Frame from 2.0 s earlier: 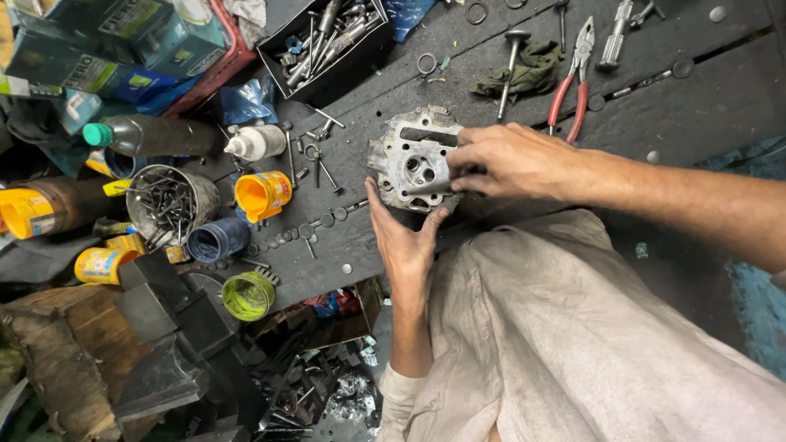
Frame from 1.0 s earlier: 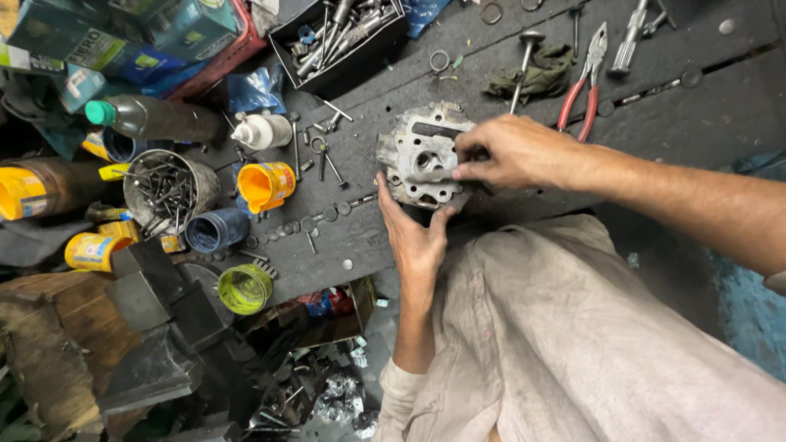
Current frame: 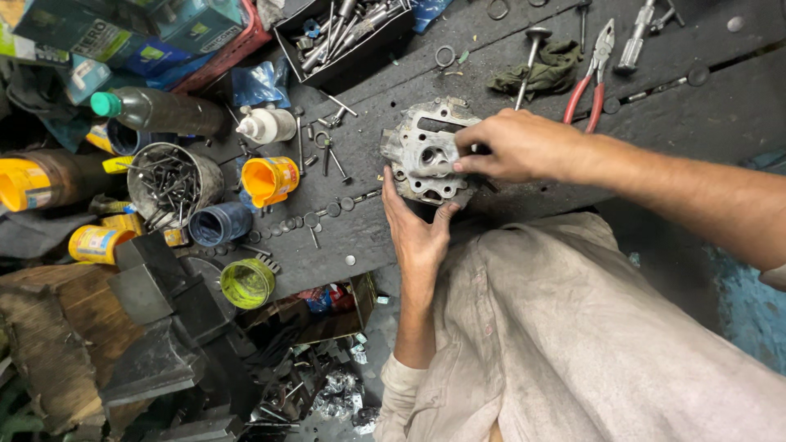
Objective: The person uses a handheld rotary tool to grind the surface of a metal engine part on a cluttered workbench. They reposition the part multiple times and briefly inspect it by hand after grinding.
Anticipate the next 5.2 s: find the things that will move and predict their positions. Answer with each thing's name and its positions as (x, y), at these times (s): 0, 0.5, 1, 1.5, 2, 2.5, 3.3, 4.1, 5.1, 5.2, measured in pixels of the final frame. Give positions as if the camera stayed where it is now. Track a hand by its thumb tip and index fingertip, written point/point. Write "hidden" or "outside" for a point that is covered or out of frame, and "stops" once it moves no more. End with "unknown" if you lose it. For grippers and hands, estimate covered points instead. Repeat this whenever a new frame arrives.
black-handled scraper knife: (458, 167) (455, 158) (458, 176) (455, 165) (453, 142) (452, 142) (455, 161) (464, 126) (459, 158) (452, 132)
left hand: (456, 203)/(384, 169) (456, 202)/(383, 167) (459, 201)/(384, 166) (459, 201)/(386, 164) (458, 202)/(383, 167) (458, 206)/(385, 169) (452, 205)/(384, 170) (456, 212)/(395, 201) (458, 222)/(409, 207) (459, 220)/(412, 204)
right hand: (456, 168)/(462, 152) (454, 168)/(458, 150) (459, 175)/(463, 158) (457, 171)/(468, 160) (452, 145)/(468, 133) (450, 153)/(466, 137) (455, 156)/(465, 141) (461, 135)/(481, 132) (455, 151)/(466, 134) (456, 147)/(459, 123)

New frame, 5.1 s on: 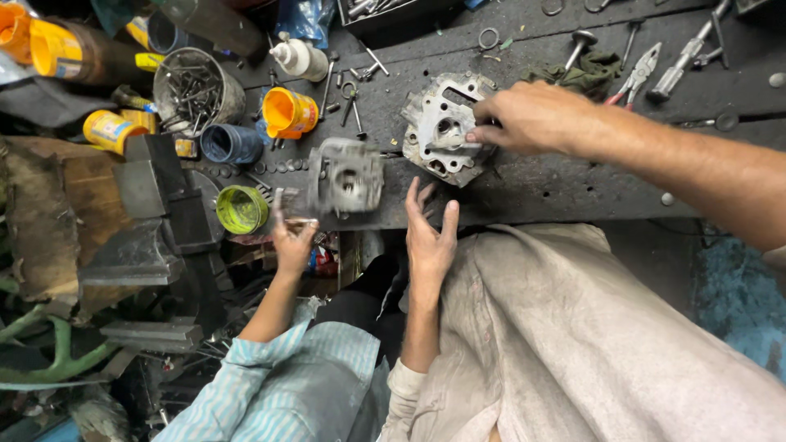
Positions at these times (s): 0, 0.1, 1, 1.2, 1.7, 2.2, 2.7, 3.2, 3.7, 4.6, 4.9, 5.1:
black-handled scraper knife: (473, 141) (474, 114) (497, 94) (552, 90) (539, 116) (541, 113) (542, 105) (543, 113) (544, 120) (541, 126) (538, 125) (540, 138)
left hand: (455, 204)/(413, 178) (457, 202)/(417, 177) (490, 189)/(408, 138) (483, 186)/(422, 125) (407, 176)/(424, 127) (430, 177)/(428, 148) (427, 175)/(415, 138) (427, 175)/(393, 134) (424, 176)/(425, 150) (425, 176)/(432, 154) (425, 177)/(419, 156) (426, 175)/(424, 158)
right hand: (471, 133)/(486, 121) (473, 128)/(482, 109) (482, 91)/(482, 83) (488, 109)/(486, 82) (493, 136)/(500, 120) (494, 123)/(504, 104) (493, 132)/(513, 123) (500, 133)/(513, 119) (497, 127)/(512, 112) (496, 135)/(513, 117) (494, 123)/(509, 103) (492, 139)/(512, 126)

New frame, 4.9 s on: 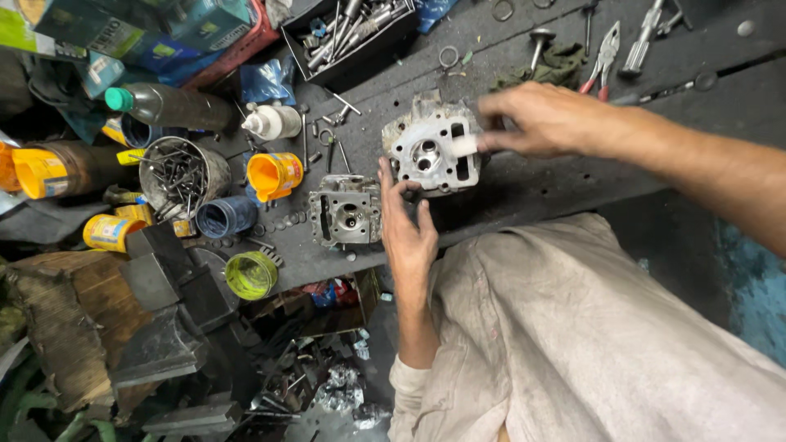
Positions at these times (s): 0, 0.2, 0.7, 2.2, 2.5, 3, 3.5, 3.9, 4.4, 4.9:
black-handled scraper knife: (522, 130) (526, 142) (533, 124) (531, 148) (525, 159) (526, 148) (533, 134) (531, 138) (526, 147) (528, 137)
left hand: (423, 204)/(412, 186) (423, 202)/(418, 186) (423, 202)/(419, 187) (423, 205)/(421, 191) (421, 202)/(406, 175) (412, 196)/(400, 175) (404, 200)/(407, 185) stops
right hand: (478, 139)/(488, 115) (480, 154)/(496, 135) (484, 147)/(499, 124) (521, 173)/(513, 147) (506, 177)/(499, 154) (506, 171)/(501, 147) (505, 150)/(505, 133) (507, 160)/(501, 141) (507, 157)/(500, 142) (513, 157)/(504, 137)

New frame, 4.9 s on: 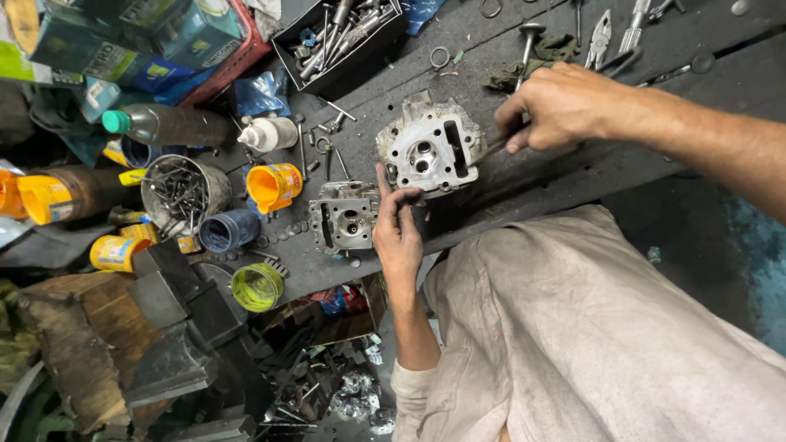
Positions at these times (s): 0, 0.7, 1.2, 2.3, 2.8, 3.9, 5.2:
black-handled scraper knife: (526, 133) (529, 118) (527, 118) (526, 89) (508, 131) (517, 137) (514, 84)
left hand: (403, 206)/(412, 192) (405, 206)/(415, 193) (405, 207)/(416, 193) (406, 206)/(417, 193) (405, 205)/(417, 191) (405, 206)/(414, 193) (460, 232)/(473, 220)
right hand: (512, 153)/(501, 134) (504, 139)/(502, 132) (503, 131)/(500, 111) (499, 106)/(496, 97) (489, 150)/(487, 137) (487, 162)/(486, 146) (499, 101)/(505, 63)

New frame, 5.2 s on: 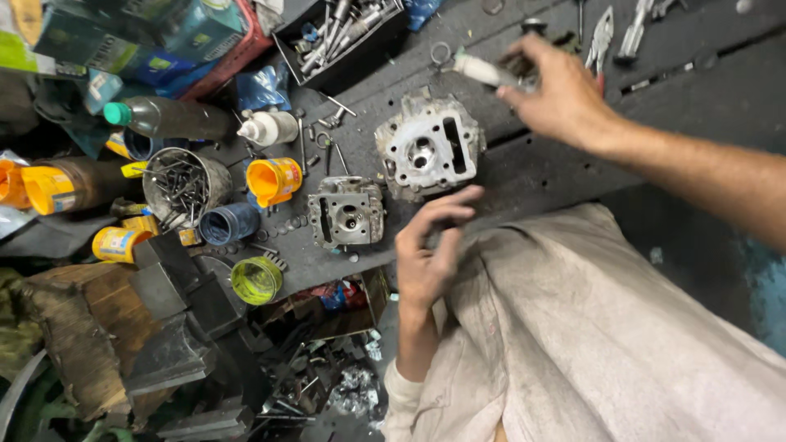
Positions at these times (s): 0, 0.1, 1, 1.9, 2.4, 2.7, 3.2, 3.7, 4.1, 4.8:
black-handled scraper knife: (510, 81) (538, 72) (548, 23) stops
olive green rag: (531, 61) (531, 61) (531, 61) (514, 37) (433, 81) (486, 123) (495, 34) (439, 155) (448, 109) (384, 212)
large steel engine valve: (532, 31) (532, 31) (532, 31) outside outside stops
left hand: (456, 229)/(469, 217) (502, 238)/(510, 225) (616, 283)/(637, 287) (513, 161)/(519, 134) (410, 103)/(445, 57) (417, 128)/(523, 107) (363, 130)/(446, 84) (413, 120)/(446, 92) (480, 155)/(440, 109) (267, 168)/(273, 105)
right hand: (498, 98)/(505, 60) (513, 92)/(524, 39) (521, 187)/(505, 171) (514, 93)/(510, 29) (489, 141)/(471, 99) (490, 135)/(486, 104) (505, 77)/(494, 65) (448, 170)/(425, 106) (473, 97)/(430, 100) (424, 237)/(379, 229)

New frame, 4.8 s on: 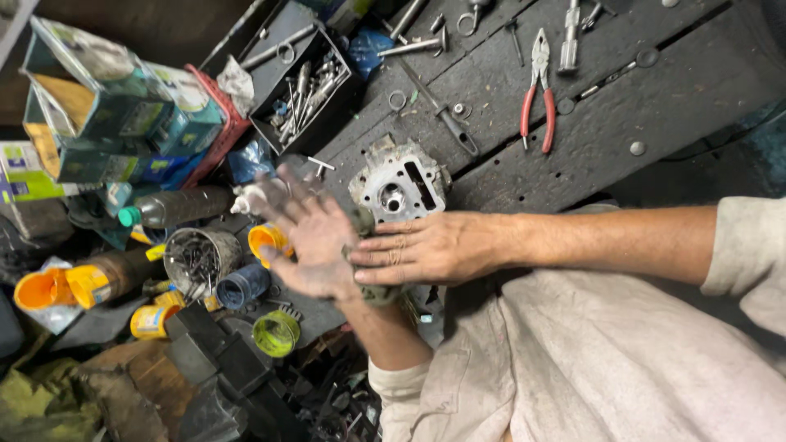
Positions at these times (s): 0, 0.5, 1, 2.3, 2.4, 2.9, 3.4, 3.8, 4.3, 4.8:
black-handled scraper knife: (440, 110) (440, 110) (440, 110) (440, 110) (441, 100) (440, 115) (452, 114) (455, 131) stops
olive green rag: (371, 258) (347, 155) (437, 38) stops
left hand: (257, 242)/(253, 186) (467, 227)/(424, 183) (418, 224)/(402, 206) (455, 216)/(453, 210) (455, 217)/(454, 210) (449, 222)/(447, 216) (449, 219)/(448, 213) (510, 240)/(501, 203) (545, 414)/(691, 291) outside
right hand: (407, 278)/(362, 280) (402, 171)/(373, 181) (488, 70)/(493, 5) (472, 183)/(468, 148) (468, 179)/(471, 144) (476, 154)/(486, 138) (492, 105)/(483, 88) (484, 167)/(468, 158) (476, 215)/(462, 197) (515, 229)/(502, 219)

